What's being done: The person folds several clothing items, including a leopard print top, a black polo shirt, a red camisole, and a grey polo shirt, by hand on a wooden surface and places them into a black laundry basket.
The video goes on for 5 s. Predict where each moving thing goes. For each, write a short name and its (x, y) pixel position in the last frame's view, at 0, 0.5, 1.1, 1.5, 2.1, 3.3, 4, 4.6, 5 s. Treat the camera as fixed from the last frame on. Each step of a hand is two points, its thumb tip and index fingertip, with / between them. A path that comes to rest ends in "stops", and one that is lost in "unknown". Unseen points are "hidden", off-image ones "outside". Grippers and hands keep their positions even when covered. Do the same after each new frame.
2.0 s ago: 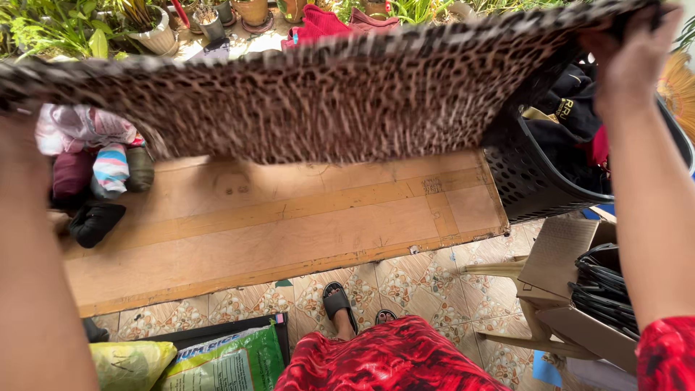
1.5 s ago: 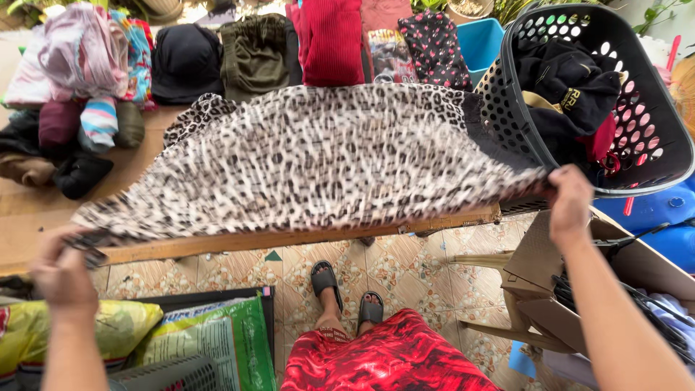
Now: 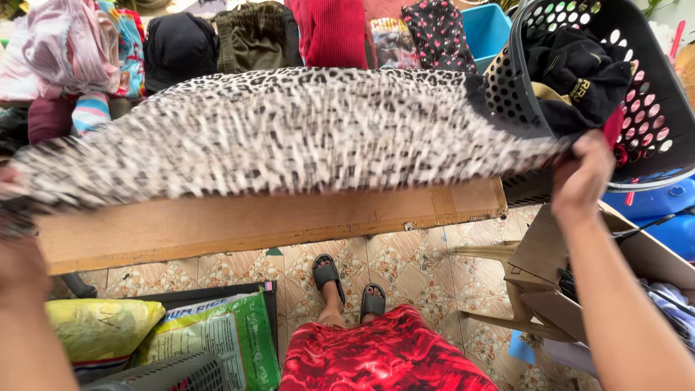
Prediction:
leopard print top with black lace hem: (309, 136) (317, 184) (305, 173) (313, 177) (323, 161) (319, 167) (310, 180) (313, 180) (314, 201)
left hand: (32, 216)/(25, 200) (113, 271)/(119, 257) (143, 189)/(130, 193) (149, 184)/(140, 184) (155, 200)/(145, 189) (146, 204)/(144, 201) (169, 153)/(152, 161) (126, 174)/(127, 166) (138, 231)/(143, 226)
right hand: (583, 144)/(582, 150) (520, 200)/(512, 204) (487, 157)/(498, 157) (316, 164)/(312, 158) (191, 181)/(197, 172) (222, 240)/(203, 203) (446, 120)/(439, 100) (478, 132)/(478, 130) (490, 183)/(485, 177)

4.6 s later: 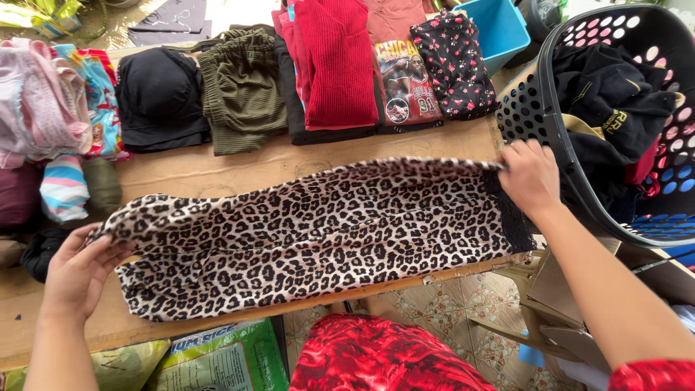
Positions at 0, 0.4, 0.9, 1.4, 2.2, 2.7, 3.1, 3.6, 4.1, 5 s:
leopard print top with black lace hem: (320, 234) (322, 252) (345, 246) (333, 251) (339, 252) (337, 248) (336, 249) (309, 251) (312, 255) (352, 254)
left hand: (104, 239)/(105, 228) (126, 297)/(132, 290) (158, 285)/(150, 281) (176, 314)/(168, 310) (131, 303)/(115, 293) (136, 282)/(116, 264) (216, 272)/(173, 254) (220, 259)/(184, 246) (386, 261)/(363, 231) (327, 224)/(342, 208)
right hand: (503, 167)/(503, 165) (516, 221)/(510, 214) (274, 255)/(270, 252) (195, 287)/(187, 279) (206, 300)/(198, 289) (192, 284)/(189, 259) (272, 272)/(268, 237) (479, 214)/(508, 202) (482, 223)/(499, 217) (367, 231)/(390, 187)

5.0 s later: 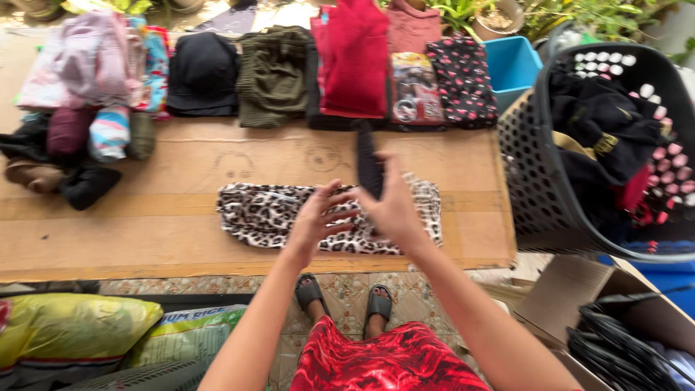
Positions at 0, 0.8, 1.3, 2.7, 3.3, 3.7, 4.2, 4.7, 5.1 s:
leopard print top with black lace hem: (337, 217) (308, 219) (307, 220) (452, 196) (425, 218) (416, 216) (422, 213) (469, 75) (447, 87)
left hand: (319, 190)/(336, 184) (225, 213)/(215, 203) (225, 217)/(206, 210) (408, 230)/(430, 218) (407, 218)/(400, 207) (402, 223)/(388, 214) (433, 209)/(423, 204) (467, 79)/(453, 66) (440, 120)/(427, 80)
right hand: (350, 192)/(375, 157) (381, 209)/(389, 204) (382, 208)/(391, 209) (489, 259)/(481, 244) (467, 216)/(461, 211) (451, 217)/(458, 206) (450, 208)/(456, 206) (505, 90)/(520, 85) (464, 112)/(473, 96)

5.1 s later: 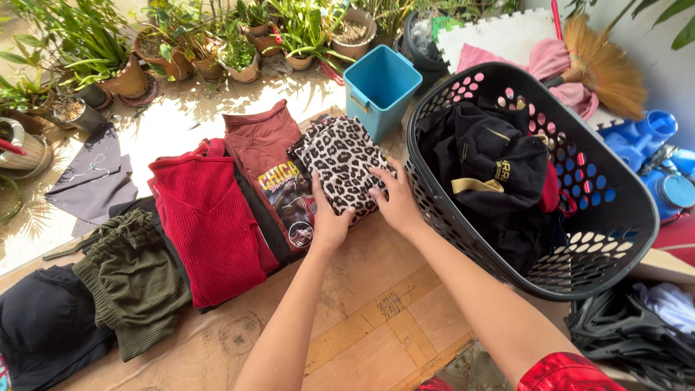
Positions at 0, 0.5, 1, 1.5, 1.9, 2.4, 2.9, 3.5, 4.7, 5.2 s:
black polo shirt with yellow collar: (494, 161) (494, 161) (496, 153) (381, 233) (331, 315) (320, 365) outside outside outside outside
left hand: (352, 212)/(317, 176) (402, 195)/(380, 172) (508, 219)/(486, 170) (362, 233)/(355, 225) (230, 370)/(234, 353) outside outside/(263, 386) outside outside outside
right hand: (371, 193)/(372, 172) (491, 162)/(499, 143) (490, 194)/(497, 188) (470, 212)/(473, 189) (404, 291)/(392, 262) (358, 310)/(367, 279) (313, 376)/(305, 355) (389, 345)/(395, 311) (367, 372)/(369, 364) (453, 334)/(437, 327)

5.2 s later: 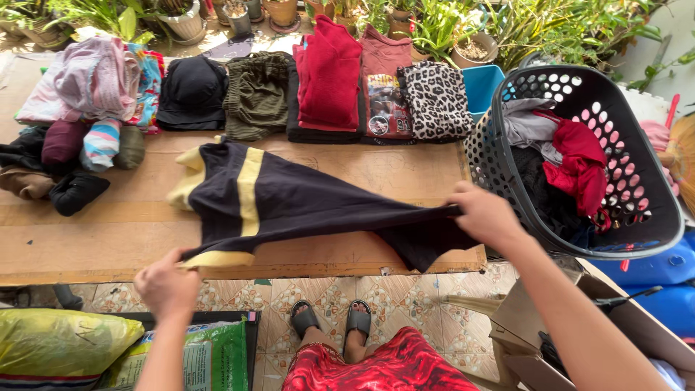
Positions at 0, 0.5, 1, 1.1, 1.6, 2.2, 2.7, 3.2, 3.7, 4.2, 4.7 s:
black polo shirt with yellow collar: (309, 206) (303, 176) (254, 91) (264, 137) (312, 209) (316, 203) (315, 205) (319, 211) (318, 207) stops
left hand: (194, 267)/(196, 252) (100, 140)/(99, 132) outside outside/(20, 116) (161, 242)/(171, 241) (204, 234)/(193, 224) (184, 216)/(195, 218) (203, 240)/(201, 238) (204, 231)/(204, 231) (204, 224)/(203, 229) (212, 228)/(199, 228)
right hand: (456, 219)/(446, 208) (494, 125)/(494, 118) (575, 88)/(571, 75) (558, 138)/(548, 145) (466, 236)/(460, 237) (446, 222)/(456, 215) (455, 222)/(464, 210) (432, 234)/(439, 219) (236, 243)/(231, 225) (249, 266)/(238, 242) (281, 263)/(280, 228)

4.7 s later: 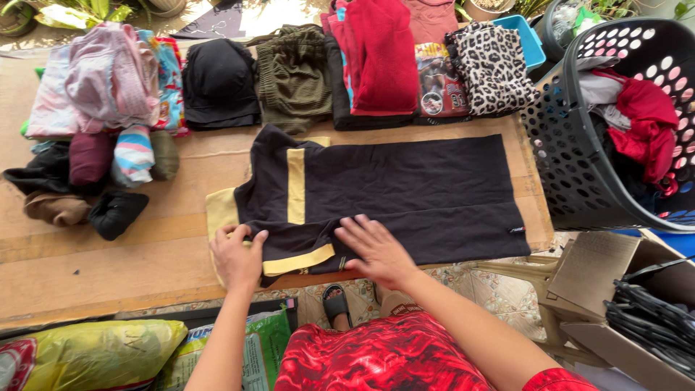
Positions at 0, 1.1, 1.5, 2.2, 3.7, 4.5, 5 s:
black polo shirt with yellow collar: (375, 200) (375, 196) (374, 227) (376, 227) (377, 189) (331, 205) (345, 192)
left hand: (266, 234)/(251, 235) (236, 164)/(237, 169) (271, 253)/(244, 231) (272, 234)/(253, 253) (437, 201)/(428, 182) (285, 212)/(262, 196) (372, 173)/(351, 122)
right hand: (349, 265)/(343, 228) (517, 162)/(520, 158) (529, 235)/(525, 230) (505, 208)/(522, 211) (487, 124)/(495, 112) (399, 188)/(412, 187) (391, 173)/(390, 160)

